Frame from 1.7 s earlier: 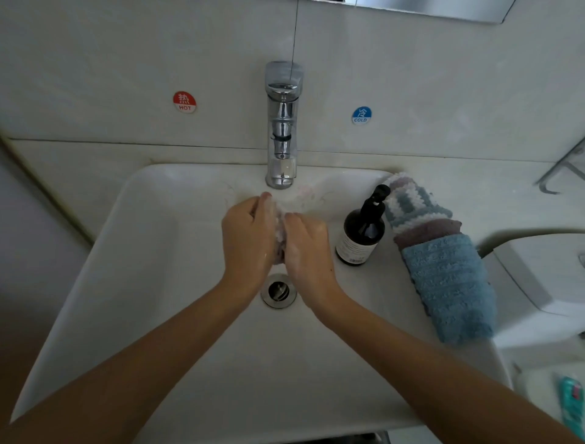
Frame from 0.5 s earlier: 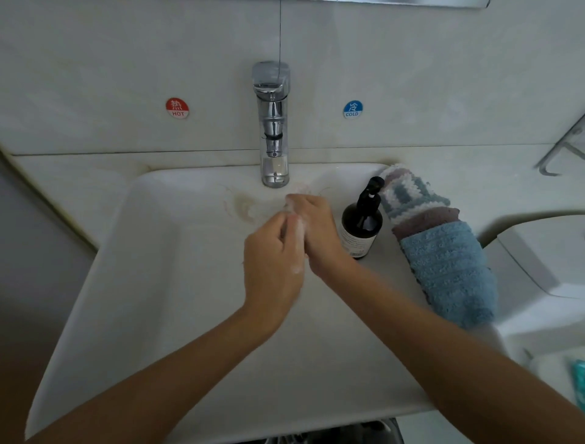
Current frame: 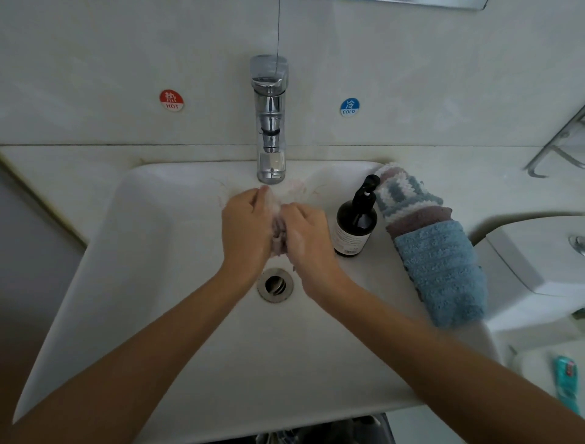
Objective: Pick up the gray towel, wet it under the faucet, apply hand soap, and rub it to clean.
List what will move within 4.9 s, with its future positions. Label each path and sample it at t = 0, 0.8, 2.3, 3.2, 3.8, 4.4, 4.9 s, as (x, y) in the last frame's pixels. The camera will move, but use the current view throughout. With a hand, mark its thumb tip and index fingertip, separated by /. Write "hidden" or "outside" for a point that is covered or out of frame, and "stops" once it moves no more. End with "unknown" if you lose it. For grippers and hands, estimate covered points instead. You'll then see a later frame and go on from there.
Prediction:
gray towel: (278, 233) (275, 232) (264, 222) (276, 228) (272, 203) (294, 239) (277, 233)
left hand: (264, 187)/(267, 217) (259, 192)/(269, 224) (232, 230)/(251, 223) (273, 227)/(268, 231) (241, 189)/(250, 196) (282, 204)/(288, 241) (262, 191)/(267, 220)
right hand: (283, 214)/(282, 232) (275, 208)/(280, 228) (287, 227)/(302, 221) (280, 227)/(286, 202) (295, 196)/(298, 196) (289, 191)/(295, 216) (281, 197)/(259, 224)

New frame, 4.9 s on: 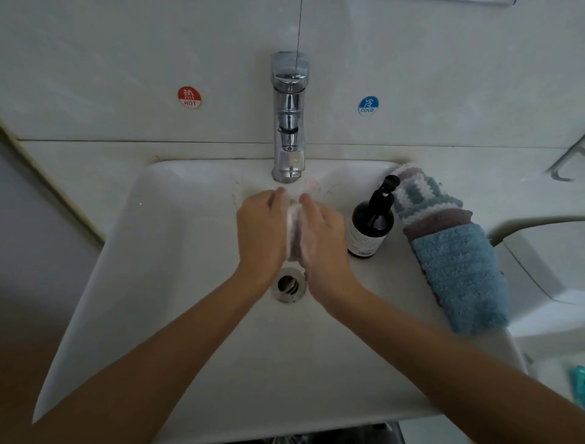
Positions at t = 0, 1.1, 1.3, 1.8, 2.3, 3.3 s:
gray towel: (293, 233) (295, 239) (308, 239) (287, 231) (308, 237) (300, 221)
left hand: (279, 190)/(284, 220) (281, 196)/(288, 224) (297, 198)/(309, 228) (273, 188)/(284, 216) (293, 206)/(306, 237) (289, 179)/(270, 218)
right hand: (298, 197)/(276, 223) (292, 212)/(285, 235) (304, 194)/(299, 220) (284, 199)/(282, 230) (302, 196)/(307, 221) (309, 180)/(295, 207)

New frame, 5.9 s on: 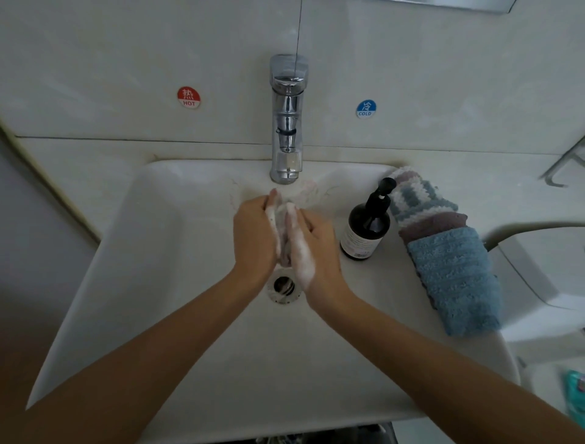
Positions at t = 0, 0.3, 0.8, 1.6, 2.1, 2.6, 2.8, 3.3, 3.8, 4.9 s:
gray towel: (283, 236) (292, 213) (295, 222) (284, 234) (271, 228) (294, 249) (313, 258) (286, 268) (282, 243) (291, 225)
left hand: (275, 191)/(286, 212) (281, 176)/(270, 203) (281, 205)/(276, 216) (279, 218)/(280, 219) (266, 184)/(265, 189) (287, 187)/(289, 220) (302, 206)/(306, 240) (276, 180)/(287, 211) (269, 175)/(269, 206) (276, 254)/(277, 224)
right hand: (286, 201)/(274, 232) (316, 185)/(308, 210) (333, 176)/(332, 205) (295, 187)/(295, 207) (289, 199)/(296, 224) (300, 191)/(294, 223) (311, 184)/(311, 217) (292, 200)/(279, 235) (271, 203)/(293, 227) (314, 220)/(302, 201)

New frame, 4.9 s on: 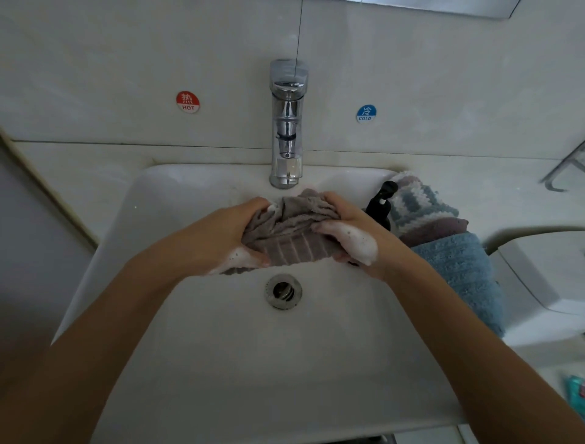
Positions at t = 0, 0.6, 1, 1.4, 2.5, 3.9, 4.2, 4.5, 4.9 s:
gray towel: (291, 231) (301, 222) (293, 240) (303, 244) (310, 244) (289, 211) (289, 211) (299, 217) (301, 239)
left hand: (276, 260)/(277, 230) (298, 229)/(299, 221) (282, 195)/(293, 230) (293, 206)/(300, 238) (307, 215)/(309, 250) (267, 214)/(269, 205) (261, 198)/(262, 182) (270, 197)/(270, 217) (290, 196)/(308, 230)
right hand: (314, 226)/(302, 206) (318, 175)/(316, 210) (298, 208)/(296, 234) (295, 210)/(292, 228) (306, 200)/(304, 219) (314, 195)/(309, 208) (319, 188)/(308, 201) (327, 191)/(321, 196) (306, 197)/(300, 222)

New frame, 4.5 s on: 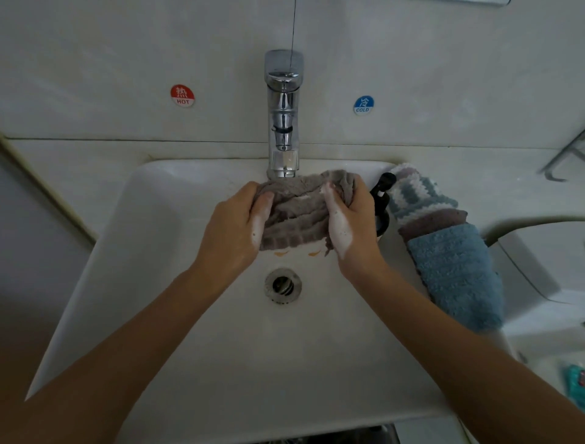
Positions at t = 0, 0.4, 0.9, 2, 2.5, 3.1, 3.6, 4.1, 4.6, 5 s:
gray towel: (297, 211) (299, 232) (306, 236) (309, 234) (303, 218) (293, 223) (289, 219) (291, 221) (292, 232) (277, 228)
chrome faucet handle: (283, 67) (283, 67) (283, 67) (283, 67) (283, 67) (283, 67) (282, 63) (280, 55) (284, 59) (284, 59)
left hand: (267, 191)/(268, 211) (288, 189)/(306, 223) (291, 199)/(305, 234) (303, 201)/(306, 232) (318, 226)/(293, 180) (293, 221)/(293, 209) (289, 215)/(291, 198) (293, 209)/(294, 205) (292, 208)/(294, 207) (279, 195)/(274, 199)
right hand: (324, 184)/(319, 189) (303, 190)/(298, 215) (291, 192)/(294, 209) (295, 184)/(303, 208) (318, 182)/(291, 214) (301, 95)/(322, 65) (264, 66)/(273, 67) (272, 27)/(287, 80) (313, 169)/(308, 165) (272, 195)/(266, 203)

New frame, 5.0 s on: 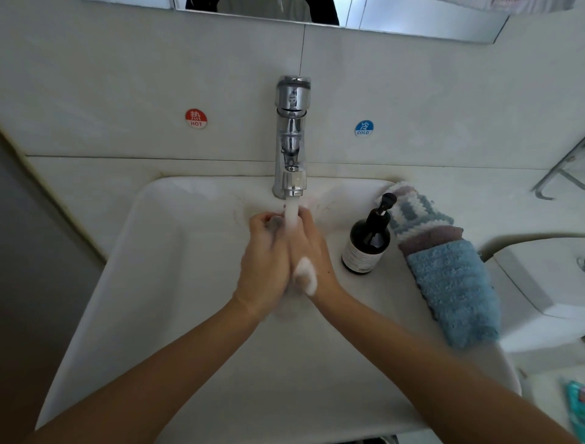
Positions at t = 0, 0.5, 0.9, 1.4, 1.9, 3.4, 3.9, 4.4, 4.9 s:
gray towel: (283, 243) (290, 271) (304, 259) (283, 248) (280, 245) (287, 265) (296, 237) (287, 267) (297, 241)
left hand: (286, 212)/(281, 216) (278, 220)/(293, 243) (292, 217)/(293, 226) (288, 219)/(291, 234) (272, 214)/(275, 208) (271, 211)/(289, 241) (291, 235)/(288, 206) (277, 214)/(278, 254) (297, 228)/(289, 213)
right hand: (280, 212)/(273, 219) (287, 223)/(282, 248) (313, 205)/(308, 222) (290, 209)/(263, 228) (285, 215)/(273, 217) (293, 231)/(282, 243) (304, 216)/(294, 207) (280, 217)/(271, 251) (316, 208)/(300, 225)

